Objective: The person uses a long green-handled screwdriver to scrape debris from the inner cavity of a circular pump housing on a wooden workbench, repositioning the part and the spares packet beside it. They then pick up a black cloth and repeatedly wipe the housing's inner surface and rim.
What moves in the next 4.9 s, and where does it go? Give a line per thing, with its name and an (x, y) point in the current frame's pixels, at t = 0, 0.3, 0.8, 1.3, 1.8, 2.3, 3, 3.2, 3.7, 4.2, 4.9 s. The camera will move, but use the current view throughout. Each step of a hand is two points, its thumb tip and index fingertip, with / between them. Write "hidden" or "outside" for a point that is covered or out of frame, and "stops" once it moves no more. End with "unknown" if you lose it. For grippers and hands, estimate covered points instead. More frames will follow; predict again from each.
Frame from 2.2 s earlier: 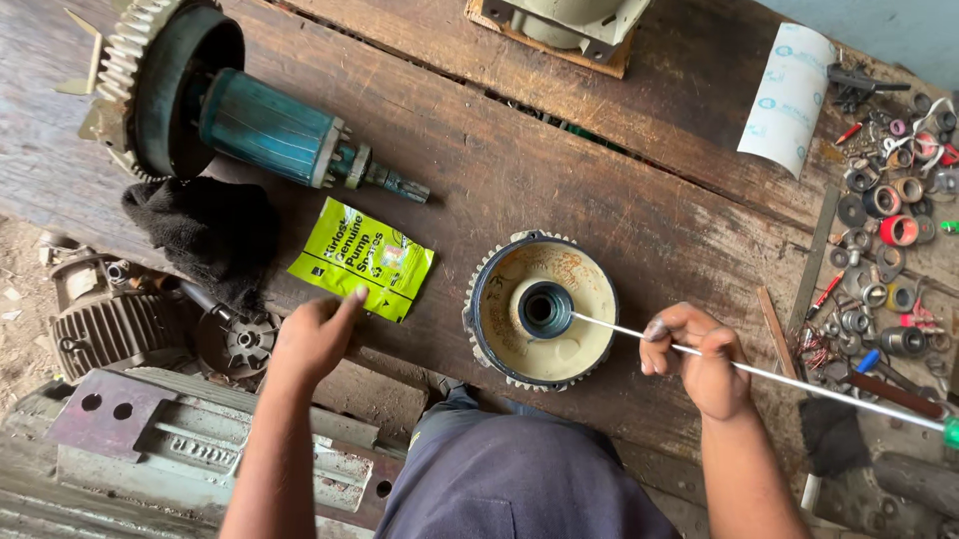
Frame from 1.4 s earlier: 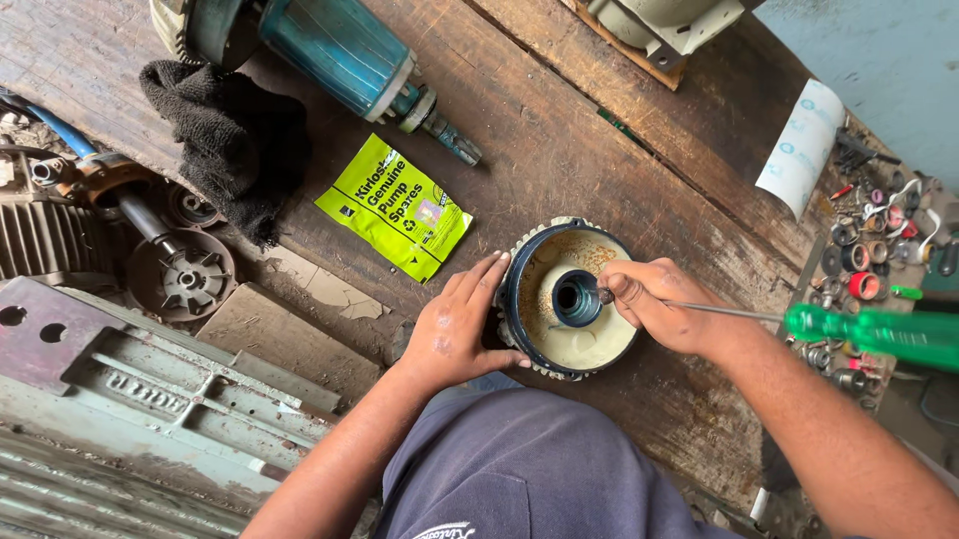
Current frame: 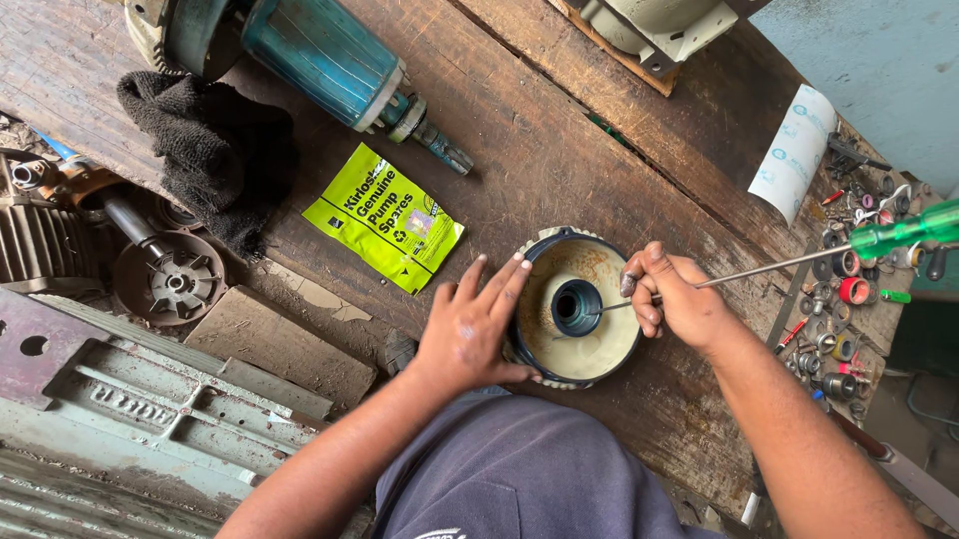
long green-handled screwdriver: (802, 260) (813, 267) (796, 254) (800, 273) (817, 322) (816, 384) (767, 367) (760, 351) (747, 324) (753, 360) (703, 440)
circular pump housing: (572, 307) (578, 303) (579, 303) (585, 313) (587, 325) (591, 333) stops
yellow-green spares packet: (384, 219) (384, 219) (384, 219) (384, 219) (384, 219) (384, 219) (379, 238) (390, 257) (405, 230) (479, 228) (543, 224)
left hand: (526, 381)/(520, 262) (557, 386)/(526, 260) (547, 375)/(510, 261) (545, 377)/(535, 267) (558, 428)/(534, 319) (322, 236)/(265, 193) (338, 248)/(325, 241) (363, 271)/(351, 260) (398, 224)/(394, 223) (442, 245)/(465, 234) (492, 243)/(526, 235)
right hand: (657, 243)/(632, 282) (664, 243)/(639, 282) (657, 237)/(634, 277) (665, 246)/(641, 285) (679, 277)/(646, 312) (818, 328)/(742, 341) (766, 313)/(694, 329) (748, 298)/(676, 314) (700, 269)/(637, 296) (760, 315)/(676, 314) (657, 430)/(599, 366)

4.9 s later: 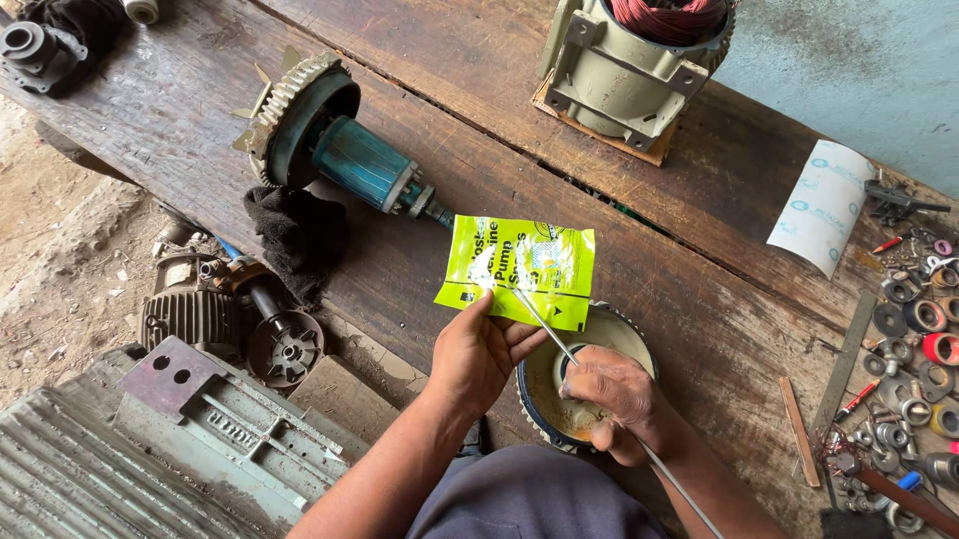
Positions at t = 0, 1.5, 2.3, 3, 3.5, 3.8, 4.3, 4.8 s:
long green-handled screwdriver: (659, 464) (822, 420) outside (754, 536) (783, 450) (756, 420) (759, 456) (816, 445)
circular pump housing: (584, 374) (584, 374) (584, 374) (584, 374) (586, 373) (584, 374) (585, 374) (601, 387)
yellow-green spares packet: (517, 271) (465, 263) (556, 235) (570, 238) stops
left hand: (485, 291)/(520, 286) (433, 285)/(458, 284) (537, 228)/(550, 240) (497, 333)/(500, 321) (531, 364)/(525, 329) (532, 365)/(528, 329) (543, 382)/(526, 329) (554, 471)/(547, 438)
right hand: (601, 444)/(568, 394) (838, 363)/(733, 371) (776, 466)/(694, 446) (674, 427)/(640, 418) (637, 387)/(619, 383) (614, 370)/(615, 371) (635, 359)/(629, 376) (688, 358)/(661, 386)

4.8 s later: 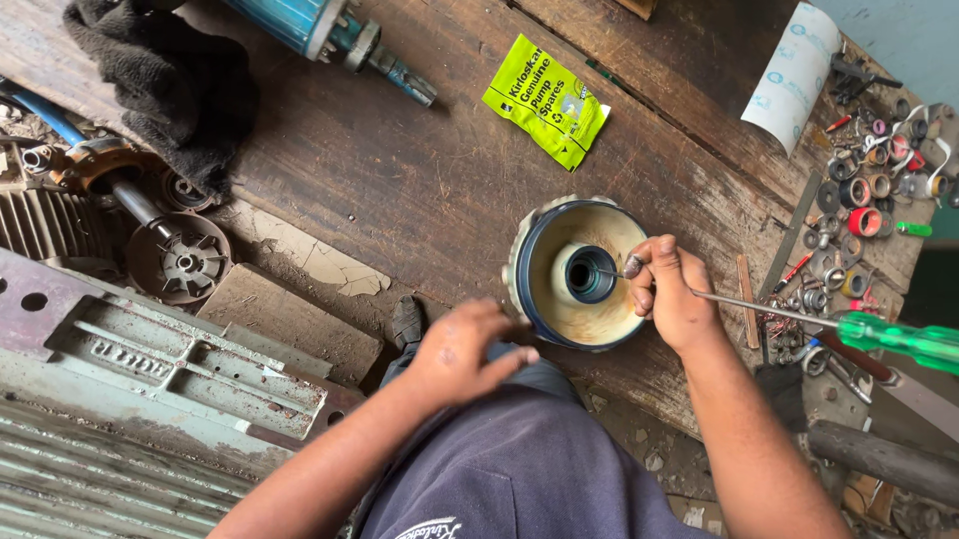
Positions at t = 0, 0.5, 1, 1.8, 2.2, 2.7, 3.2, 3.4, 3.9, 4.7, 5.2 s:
long green-handled screwdriver: (787, 313) (796, 357) (757, 344) (745, 363) (755, 307) (788, 323) (776, 358) (791, 361) (847, 336) (815, 349) (784, 338)
circular pump housing: (581, 274) (593, 285) (589, 289) (588, 308) (585, 301) (610, 288) (609, 288) (612, 290) (615, 299) stops
yellow-green spares packet: (545, 102) (545, 102) (545, 102) (545, 102) (545, 102) (545, 102) (545, 102) (545, 102) (545, 102) (548, 104) (519, 103)
left hand: (535, 362)/(522, 330) (550, 261)/(539, 209) (539, 260)/(541, 228) (524, 375)/(506, 293) (544, 366)/(516, 272) (553, 383)/(521, 308) (601, 445)/(578, 368) (621, 424)/(622, 379) (617, 437)/(597, 429) (513, 91)/(457, 60) (490, 129)/(503, 127)
right hand: (670, 238)/(635, 269) (680, 263)/(642, 290) (652, 257)/(618, 284) (637, 279)/(614, 309) (646, 255)/(617, 282) (667, 255)/(635, 277) (663, 270)/(631, 293) (674, 268)/(641, 295) (742, 278)/(683, 306) (820, 289)/(741, 287) (801, 280)/(731, 257)

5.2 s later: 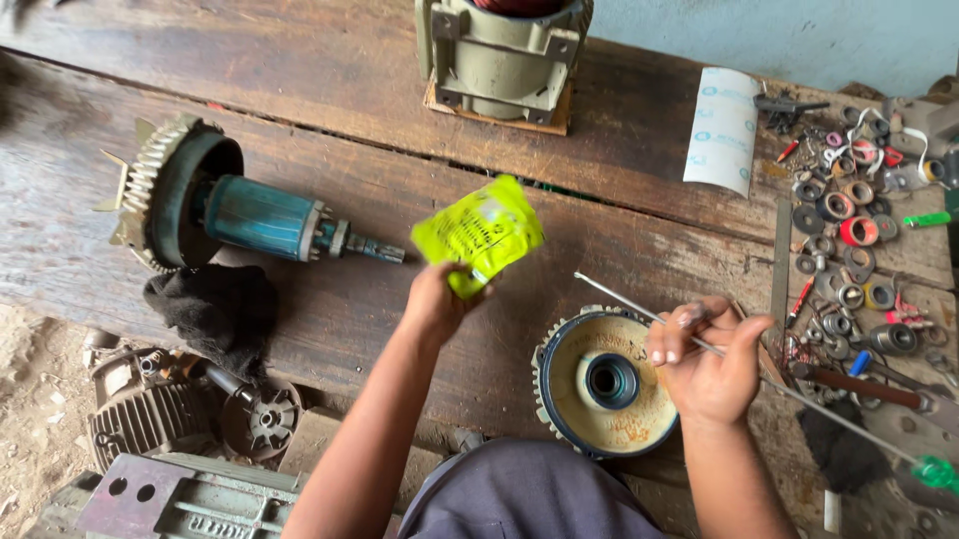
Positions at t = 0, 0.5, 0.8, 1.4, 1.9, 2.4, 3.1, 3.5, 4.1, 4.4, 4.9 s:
long green-handled screwdriver: (779, 386) (742, 377) (765, 381) (790, 445) (797, 357) (798, 354) outside outside (892, 513) (905, 500) (783, 497)
yellow-green spares packet: (478, 235) (499, 259) (507, 264) (532, 287) (524, 276) (538, 290) (554, 250) (594, 230) stops
left hand: (463, 259)/(478, 251) (484, 310)/(507, 290) (487, 318)/(503, 299) (496, 332)/(520, 314) (493, 333)/(508, 317) (499, 341)/(520, 323) (540, 267)/(552, 263) (508, 275)/(503, 264) (497, 417)/(496, 394) (517, 438)/(514, 418) (493, 423)/(528, 417)
right hand: (774, 323)/(699, 318) (680, 366)/(626, 330) (709, 392)/(656, 356) (724, 493)/(683, 420) (803, 308)/(705, 324) (782, 310)/(687, 336) (868, 501)/(772, 452) (805, 525)/(766, 475) (812, 442)/(730, 402) (828, 440)/(749, 396) (718, 406)/(709, 371)

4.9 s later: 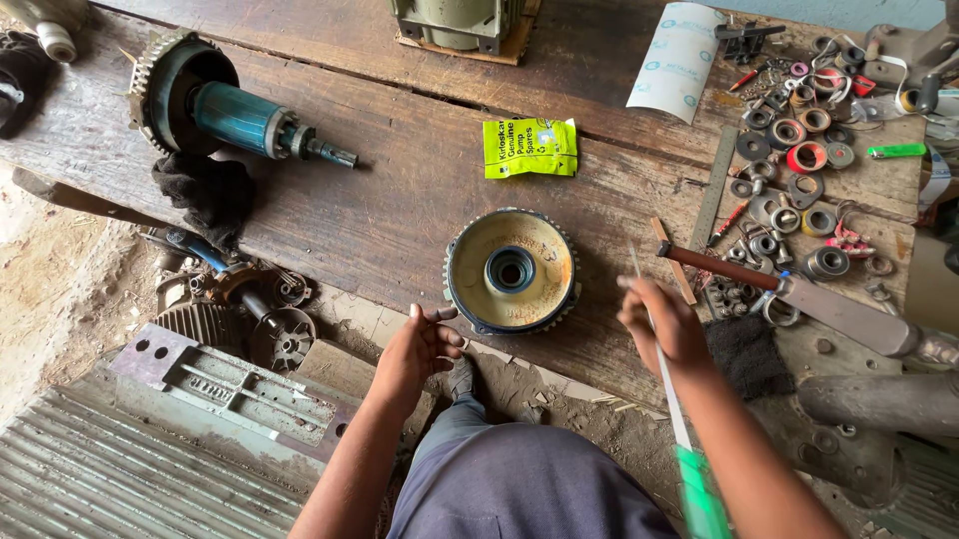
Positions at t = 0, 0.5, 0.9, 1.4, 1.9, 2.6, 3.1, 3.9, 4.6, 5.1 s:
long green-handled screwdriver: (671, 397) (600, 272) stops
black cloth: (205, 195) (205, 195) (205, 195) (194, 190) (348, 206) (465, 235) (477, 268) (432, 249) (433, 237) (467, 293)
left hand: (413, 306)/(455, 313) (403, 322)/(441, 328) (391, 312)/(403, 304) (218, 174)/(142, 191) (316, 211)/(316, 193) (462, 192)/(465, 205) (472, 265)/(474, 228) (429, 204)/(453, 212) (438, 193)/(457, 192) (432, 244)/(490, 257)
right hand: (617, 307)/(621, 280) (645, 234)/(608, 207) (562, 358)/(586, 296) (543, 311)/(542, 247) (440, 207)/(433, 150) (505, 309)/(451, 220) (580, 340)/(474, 255) (379, 377)/(413, 225) (487, 229)/(440, 193) (477, 301)/(478, 270)

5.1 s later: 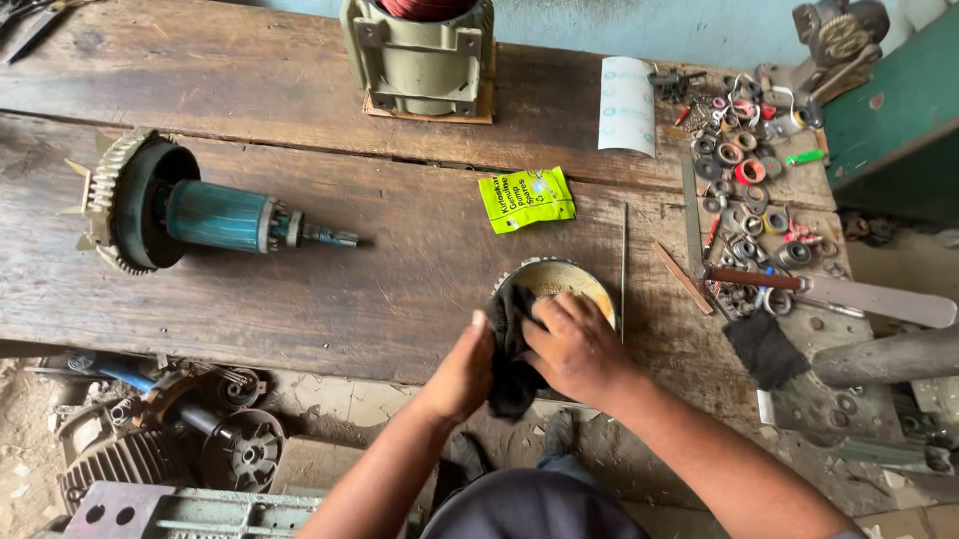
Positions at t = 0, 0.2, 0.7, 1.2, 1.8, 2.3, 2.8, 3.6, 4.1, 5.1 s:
long green-handled screwdriver: (623, 307) (623, 307) (623, 307) (623, 307) (623, 307) (622, 306) (646, 277) stops
circular pump housing: (556, 307) (556, 307) (556, 307) (556, 307) (556, 307) (556, 307) (556, 307) (553, 323) (554, 337) (557, 335)
black cloth: (512, 349) (547, 379) (627, 383) (667, 398) (686, 457) (581, 398) (665, 419) (635, 387) (622, 399) (613, 389)
left hand: (480, 309)/(527, 309) (547, 383)/(554, 359) (631, 390)/(618, 372) (632, 433)/(617, 387) (507, 392)/(492, 372) (475, 372)/(452, 340) (464, 365)/(432, 308) (475, 318)/(478, 303) (472, 316)/(479, 305) (478, 314)/(486, 305)
right hand: (527, 355)/(522, 324) (576, 374)/(575, 353) (618, 422)/(646, 389) (706, 418)/(706, 398) (702, 442)/(695, 409) (606, 383)/(601, 369) (677, 383)/(681, 368) (606, 315)/(603, 302) (606, 346)/(610, 329) (606, 383)/(605, 369)

